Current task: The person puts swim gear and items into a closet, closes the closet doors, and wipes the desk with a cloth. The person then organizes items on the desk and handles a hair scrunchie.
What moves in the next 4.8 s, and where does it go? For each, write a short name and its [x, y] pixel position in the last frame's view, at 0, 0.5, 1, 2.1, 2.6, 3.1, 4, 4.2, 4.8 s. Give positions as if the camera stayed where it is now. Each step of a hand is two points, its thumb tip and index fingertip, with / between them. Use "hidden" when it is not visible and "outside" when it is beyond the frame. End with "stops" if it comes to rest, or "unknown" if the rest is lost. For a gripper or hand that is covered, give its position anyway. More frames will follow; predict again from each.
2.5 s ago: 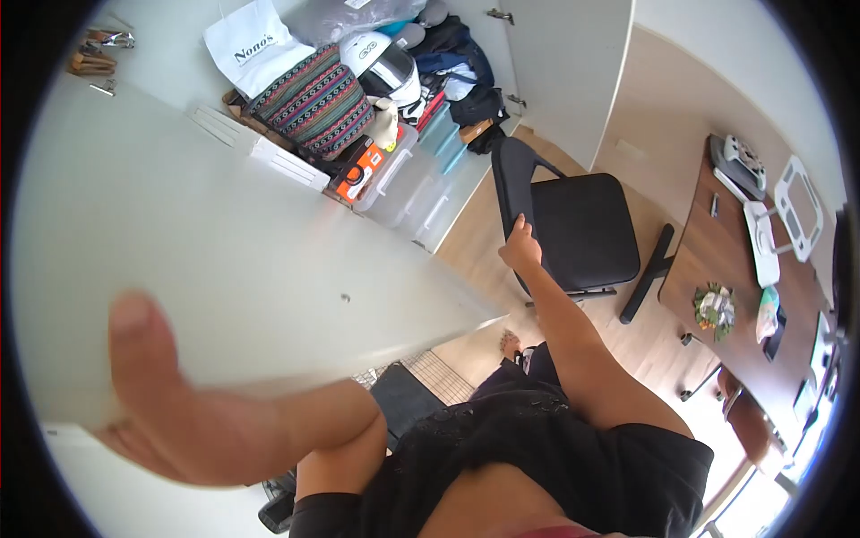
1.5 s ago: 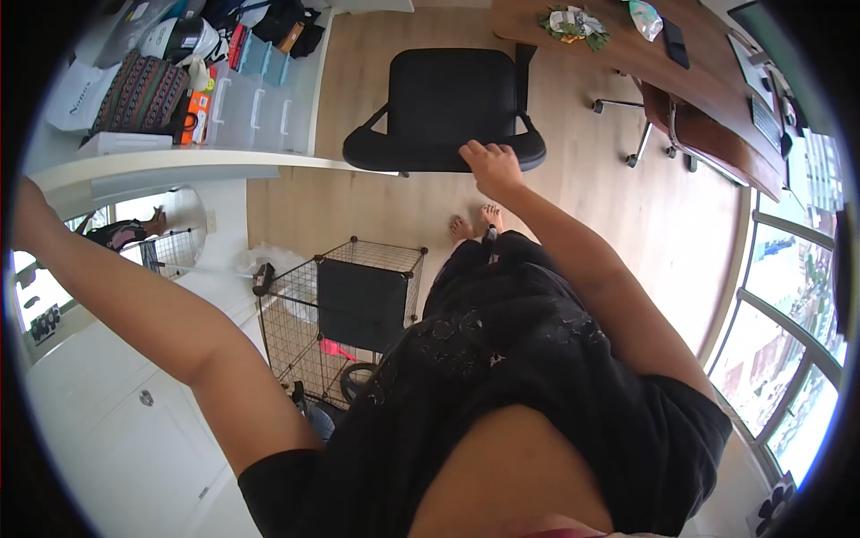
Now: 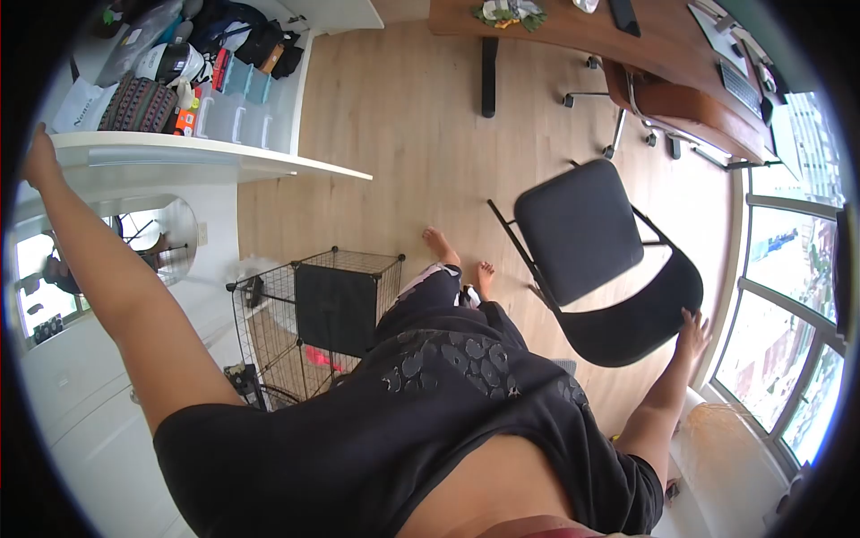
white closet door: [195, 152] [173, 149] [125, 117] [292, 174] stops
yellow and green sunflower cloth: [508, 13] [508, 13] [500, 10] [263, 2] [240, 79] [232, 108] [292, 115] [282, 92] [289, 124]
right hand: [689, 326]/[687, 311] [572, 111]/[570, 103] [507, 9]/outside outside [237, 71]/[234, 79] [240, 100]/[233, 109] [288, 107]/[285, 115] [284, 89]/[279, 90] [294, 114]/[288, 119]

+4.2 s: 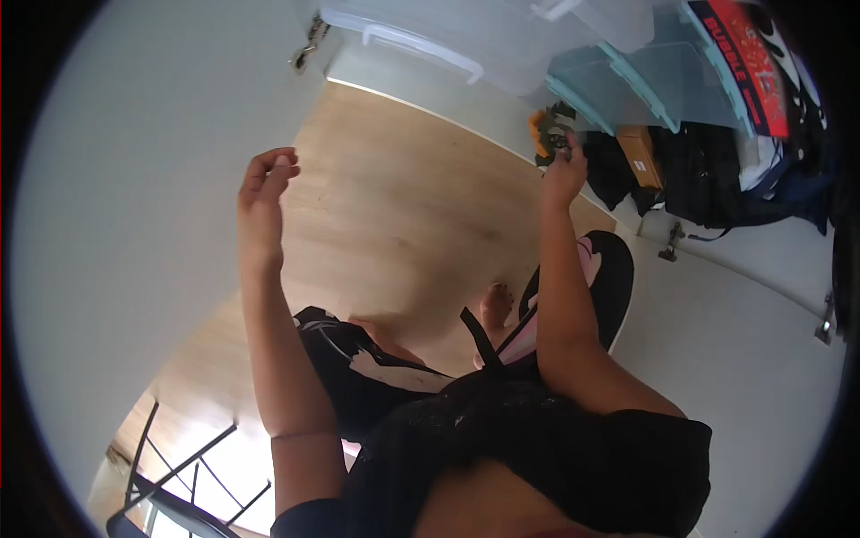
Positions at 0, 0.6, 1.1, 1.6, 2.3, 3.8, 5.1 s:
yellow and green sunflower cloth: [551, 134] [442, 117] [397, 87] [358, 64] [352, 59] [523, 90] [549, 136]
left hand: [287, 161]/[294, 156] [287, 169]/[299, 161] [277, 190]/[289, 183] [285, 190]/[294, 185] [314, 189]/[317, 181] [500, 225]/[499, 221] [603, 170]/[616, 175]
right hand: [555, 147]/[562, 133] [461, 145]/[454, 123] [392, 102]/[387, 87] [357, 84]/[350, 60] [338, 69]/[342, 62] [510, 104]/[512, 87] [539, 155]/[546, 145]

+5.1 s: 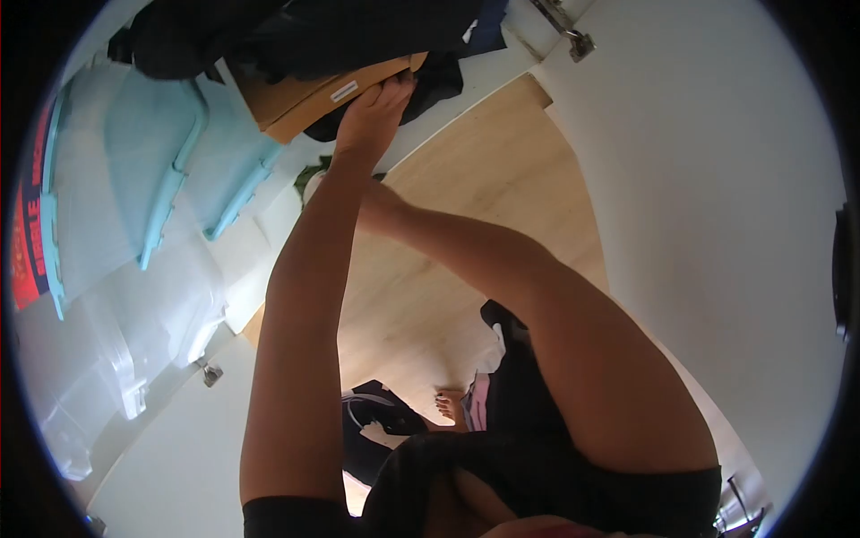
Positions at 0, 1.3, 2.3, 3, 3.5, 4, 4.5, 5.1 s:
yellow and green sunflower cloth: [317, 182] [464, 131] [478, 117] [413, 122] [500, 42] [508, 112] [490, 77] [358, 117]
small black fabric bag: [417, 91] [397, 135] [376, 111] [387, 96] [379, 105] stops
left hand: [391, 106]/[410, 81] [374, 149]/[367, 155] [337, 141]/[329, 132] [345, 100]/[342, 79] [383, 174]/[362, 160] [355, 307]/[348, 287] [343, 326]/[338, 311] [327, 340]/[325, 324]
right hand: [337, 203]/[329, 188] [442, 95]/[462, 101] [474, 91]/[463, 78] [414, 121]/[404, 108] [493, 64]/[486, 52] [525, 111]/[527, 105] [491, 91]/[486, 77] [400, 157]/[384, 149]

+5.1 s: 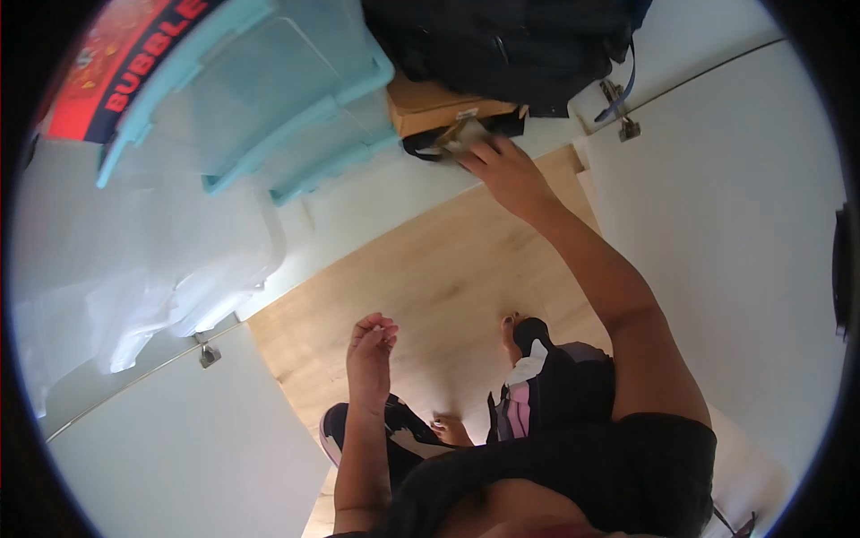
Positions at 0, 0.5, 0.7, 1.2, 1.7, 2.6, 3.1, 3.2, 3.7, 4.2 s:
yellow and green sunflower cloth: [464, 139] [567, 239] [563, 150] outside [48, 176] hidden hidden hidden outside hidden
left hand: [376, 333]/[375, 318] [342, 350]/[346, 336] [314, 367]/[317, 355] outside/[182, 529] outside unknown
right hand: [490, 180]/[478, 171] [571, 222]/[560, 216] [573, 201]/[565, 190] unknown

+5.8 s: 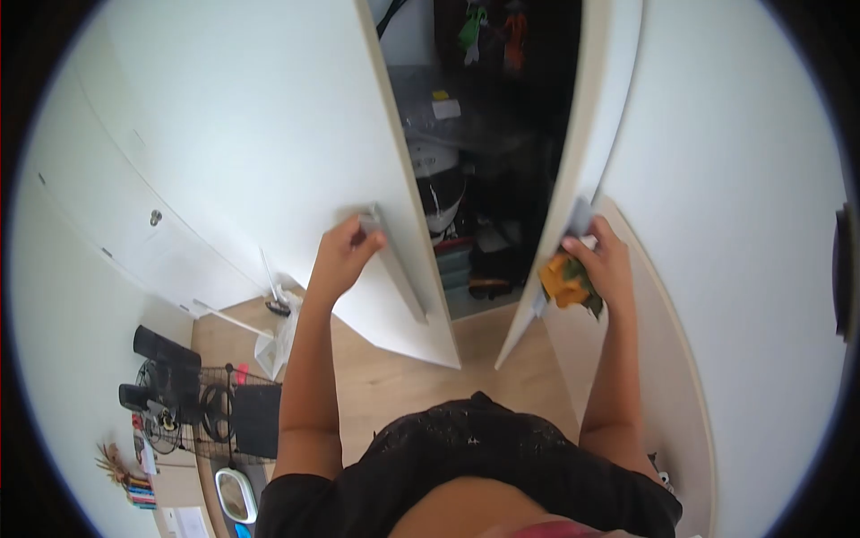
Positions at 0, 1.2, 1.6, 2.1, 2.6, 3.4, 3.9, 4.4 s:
white closet door: [302, 168] [400, 251] [443, 275] stops
white closet door: [580, 168] [494, 259] [553, 208] stops
yellow and green sunflower cloth: [568, 281] [459, 185] [529, 290] [542, 498] outside stops
teal and clear plastic packet: hidden hidden outside outside outside outside [277, 337] hidden
left hand: [386, 234]/[370, 236] [400, 151]/[389, 149] [425, 187]/[393, 174] [544, 343]/[551, 339] [542, 463]/[548, 463] [508, 536]/outside [384, 507]/[381, 509] [324, 465]/[325, 469]
right hand: [568, 241]/[585, 232] [452, 162]/[462, 166] [525, 297]/[534, 290] [548, 507]/[546, 509] outside [351, 537]/[338, 533] [292, 343]/[293, 332] [231, 308]/[225, 303]

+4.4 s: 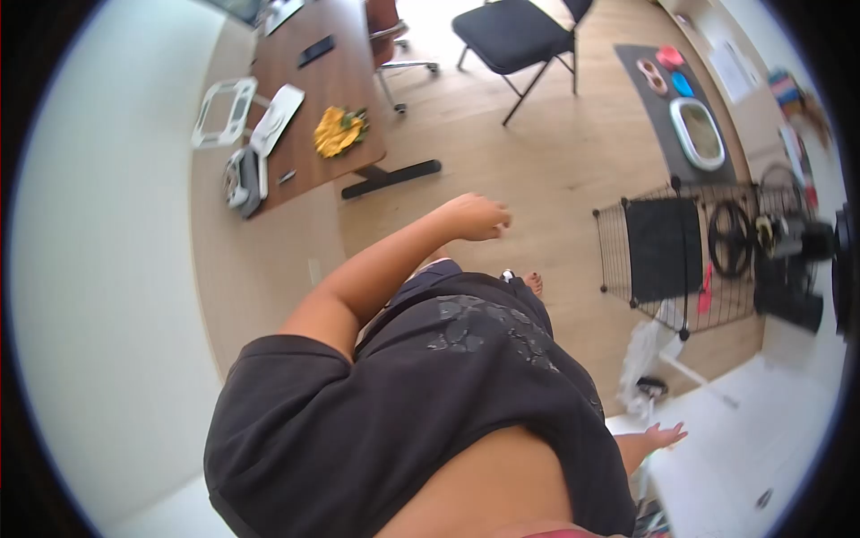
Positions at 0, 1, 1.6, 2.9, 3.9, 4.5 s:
white laptop stand: [250, 117] [250, 117] [248, 119] [262, 110] [260, 97] [251, 109]
left hand: [494, 236]/[499, 227] [282, 200]/[284, 202] [263, 163]/[267, 163] [268, 139]/[272, 136] [274, 112]/[279, 115] [288, 151]/[292, 156]
right hand: [674, 419]/[682, 423] [367, 146]/[369, 142] [230, 86]/[240, 80] [213, 64]/[222, 71] [222, 59]/[228, 65] [221, 78]/[224, 84]

